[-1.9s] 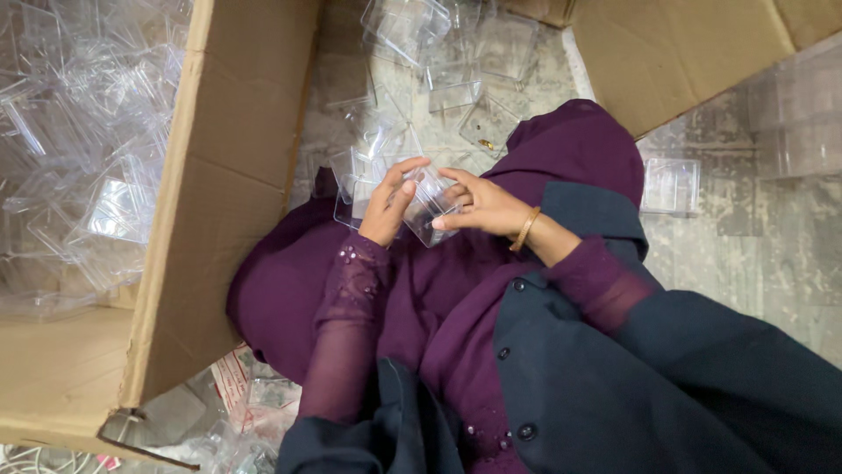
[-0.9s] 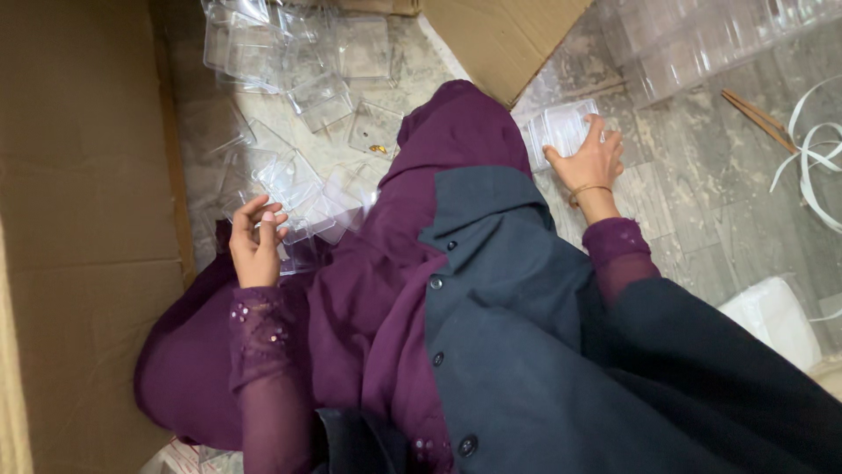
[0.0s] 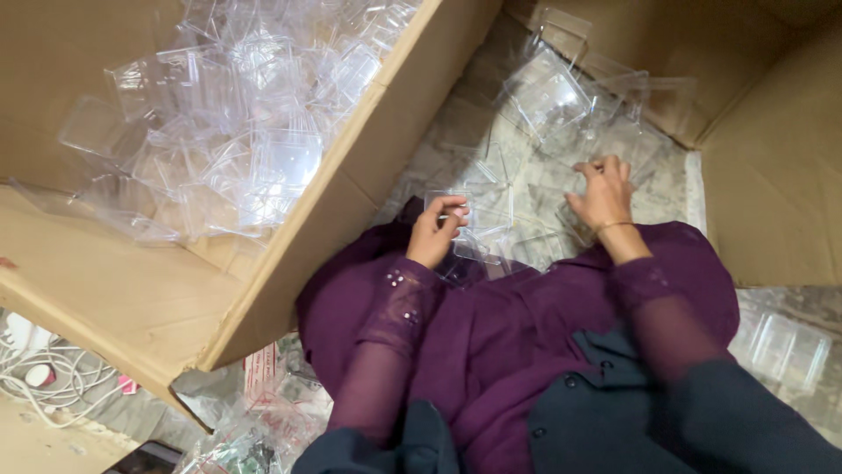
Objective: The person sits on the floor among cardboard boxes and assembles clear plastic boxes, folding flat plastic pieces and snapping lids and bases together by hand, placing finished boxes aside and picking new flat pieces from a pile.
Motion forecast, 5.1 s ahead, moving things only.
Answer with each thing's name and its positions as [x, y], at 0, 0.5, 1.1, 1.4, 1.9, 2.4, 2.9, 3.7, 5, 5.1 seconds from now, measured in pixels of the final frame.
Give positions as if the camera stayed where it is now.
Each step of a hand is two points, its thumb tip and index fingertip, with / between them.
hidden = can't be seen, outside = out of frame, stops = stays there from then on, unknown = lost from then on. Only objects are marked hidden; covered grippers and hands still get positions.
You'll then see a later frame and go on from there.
clear plastic box: [618, 155] [474, 228] [469, 221] [468, 218] [476, 219] [476, 225] stops
left hand: [458, 213]/[462, 201] [476, 217]/[463, 190] [474, 208]/[439, 172] [475, 209]/[440, 171] [469, 205]/[440, 175] [468, 206]/[439, 174] [465, 205]/[457, 189] [464, 206]/[457, 188] [473, 213]/[448, 176] [477, 216]/[455, 177]
right hand: [571, 196]/[577, 167] [521, 235]/[525, 213] [473, 283]/[505, 201] [358, 463]/[387, 434] outside outside outside/[265, 467] [292, 461]/[230, 385] [584, 217]/[581, 203] [596, 208]/[596, 194]

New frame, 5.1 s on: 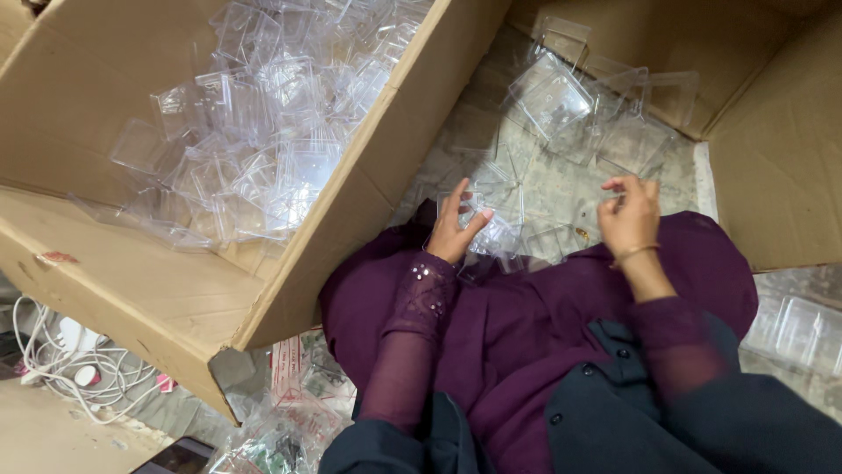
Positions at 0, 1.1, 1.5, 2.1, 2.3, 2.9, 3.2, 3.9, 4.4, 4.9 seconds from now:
clear plastic box: [489, 229] [487, 230] [491, 230] [497, 236] [499, 234] [499, 238] [499, 239] [507, 264] [504, 258] [754, 293]
left hand: [489, 216]/[467, 180] [480, 213]/[464, 184] [486, 224]/[465, 174] [500, 256]/[470, 176] [502, 262]/[474, 178] [507, 263]/[494, 191] [504, 261]/[492, 194] [498, 239]/[506, 228] [485, 218]/[501, 224] [429, 188]/[437, 181]
right hand: [607, 205]/[607, 190] [312, 92]/[317, 102] [439, 140]/[405, 28] [515, 266]/[516, 193] [513, 274]/[511, 202] [513, 280]/[507, 212] [512, 280]/[505, 214] [513, 266]/[502, 239] [510, 245]/[498, 248] [716, 315]/[801, 292]

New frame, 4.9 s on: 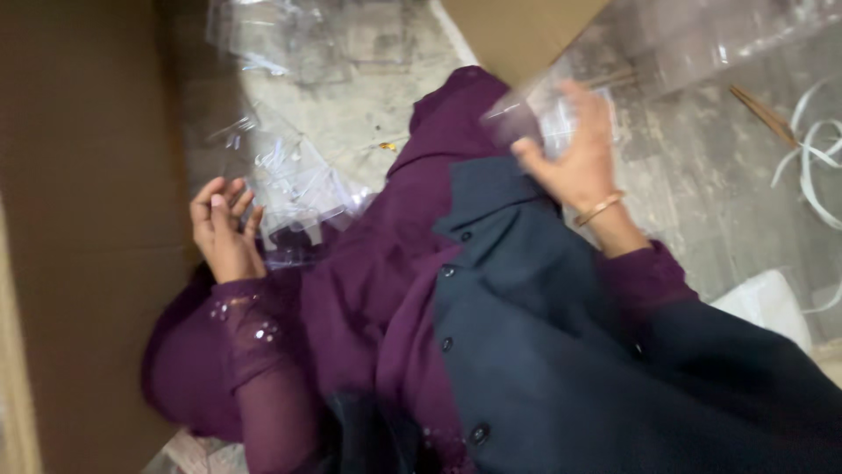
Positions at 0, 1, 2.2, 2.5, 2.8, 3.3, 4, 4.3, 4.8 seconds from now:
clear plastic box: [529, 116] [624, 107] stops
clear plastic box: hidden hidden [256, 210] [264, 209] [290, 199] [295, 206] [298, 208] [300, 207] [627, 99]
left hand: [217, 197]/[222, 183] [250, 205]/[258, 197] [219, 215]/[242, 189] [212, 211]/[244, 185] [235, 193]/[282, 177] [250, 185]/[298, 173] [259, 187]/[306, 175] [258, 188]/[309, 177] [231, 199]/[246, 186]
right hand: [522, 149]/[562, 91] [402, 109]/[399, 82] [284, 155]/[271, 112] [313, 154]/[306, 115] [308, 223]/[288, 164] [335, 231]/[282, 146] [338, 242]/[285, 160] [328, 248]/[275, 160] [581, 127]/[644, 70]

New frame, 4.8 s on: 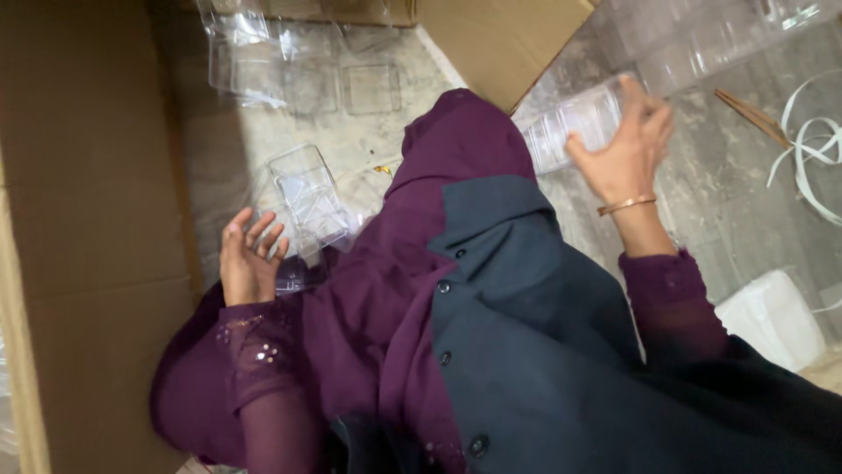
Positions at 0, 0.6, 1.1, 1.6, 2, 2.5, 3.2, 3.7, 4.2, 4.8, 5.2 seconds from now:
clear plastic box: [608, 112] [637, 107] stops
clear plastic lid: [371, 90] [371, 90] [382, 91] [274, 237] [239, 245] [295, 234] [299, 229] [306, 232] [301, 237] [306, 261] hidden
clear plastic box: hidden hidden [316, 203] [316, 203] [313, 205] [316, 221] [319, 219] [320, 226] [315, 232] [311, 261] [570, 122]
left hand: [235, 228]/[249, 214] [246, 227]/[265, 214] [256, 238]/[281, 225] [257, 235]/[242, 222] [194, 265]/[206, 239] [252, 217]/[287, 196] [269, 208]/[307, 192] [272, 213]/[310, 198] [267, 217]/[306, 205] [239, 237]/[294, 228] [226, 219]/[245, 206]
right hand: [570, 140]/[626, 82] [466, 127]/[475, 93] [367, 120]/[361, 90] [298, 226]/[291, 233] [293, 228]/[276, 179] [336, 242]/[306, 182] [338, 257]/[286, 179] [338, 262]/[288, 190] [334, 269]/[290, 194] [325, 261]/[308, 234] [547, 152]/[596, 92]

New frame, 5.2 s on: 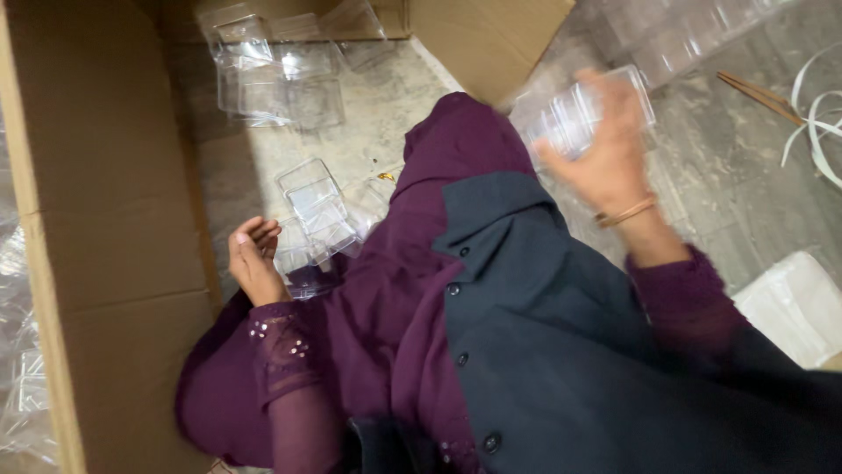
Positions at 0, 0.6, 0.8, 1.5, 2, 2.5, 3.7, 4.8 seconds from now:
clear plastic box: [566, 116] [650, 83] [653, 80] [647, 83] [655, 76] stops
clear plastic lid: hidden hidden hidden hidden hidden [317, 83] [267, 233] [304, 232]
clear plastic box: hidden hidden hidden hidden hidden hidden [344, 208] [315, 217]
left hand: [240, 235]/[258, 221] [236, 238]/[257, 226] [236, 238]/[258, 226] [237, 239]/[259, 227] [251, 240]/[268, 228] [266, 244]/[283, 231] [240, 254]/[263, 236] [269, 222]/[298, 202]
right hand: [544, 147]/[588, 84] [608, 120]/[663, 71] [662, 87]/[691, 70] [666, 91]/[656, 94] [403, 159]/[395, 140] [330, 114]/[321, 112] [342, 184]/[333, 168] [346, 242]/[290, 172]

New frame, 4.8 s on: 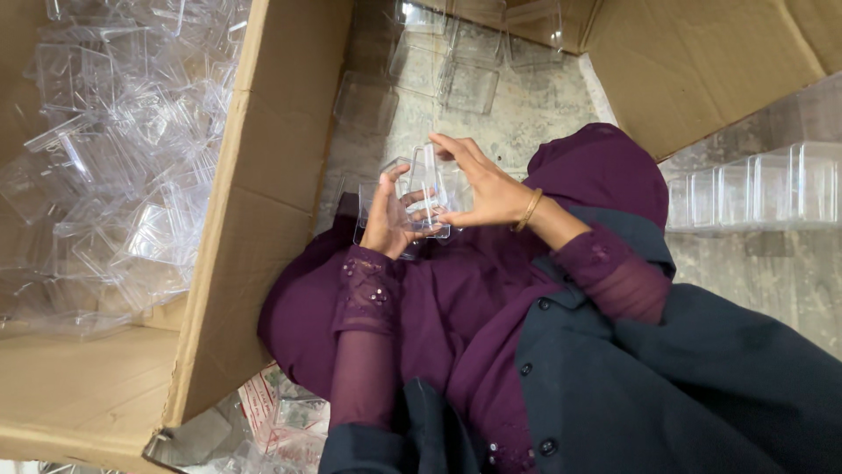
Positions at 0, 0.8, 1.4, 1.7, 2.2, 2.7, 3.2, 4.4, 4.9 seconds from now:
clear plastic lid: [405, 198] [411, 203] [415, 202] [417, 203] [423, 217] [434, 223] hidden hidden hidden
clear plastic box: [432, 188] [436, 192] [433, 196] [433, 198] [435, 221] [436, 224] [582, 168] outside hidden
clear plastic lid: [470, 88] [470, 88] [470, 88] [470, 88] [470, 88] [470, 88] [470, 88] [470, 88] [473, 126]
left hand: [383, 176]/[409, 168] [390, 178]/[415, 172] [393, 179]/[418, 173] [396, 182]/[419, 177] [397, 184]/[409, 166] [416, 189]/[425, 185] [365, 176]/[369, 160] [376, 192]/[388, 185] [389, 195]/[397, 186]
right hand: [447, 223]/[430, 139] [443, 229]/[420, 144] [443, 236]/[419, 152] [444, 238]/[419, 156] [438, 228]/[423, 172] [432, 199]/[421, 195] [572, 217]/[608, 151] [477, 141]/[480, 99] [467, 147]/[476, 117]

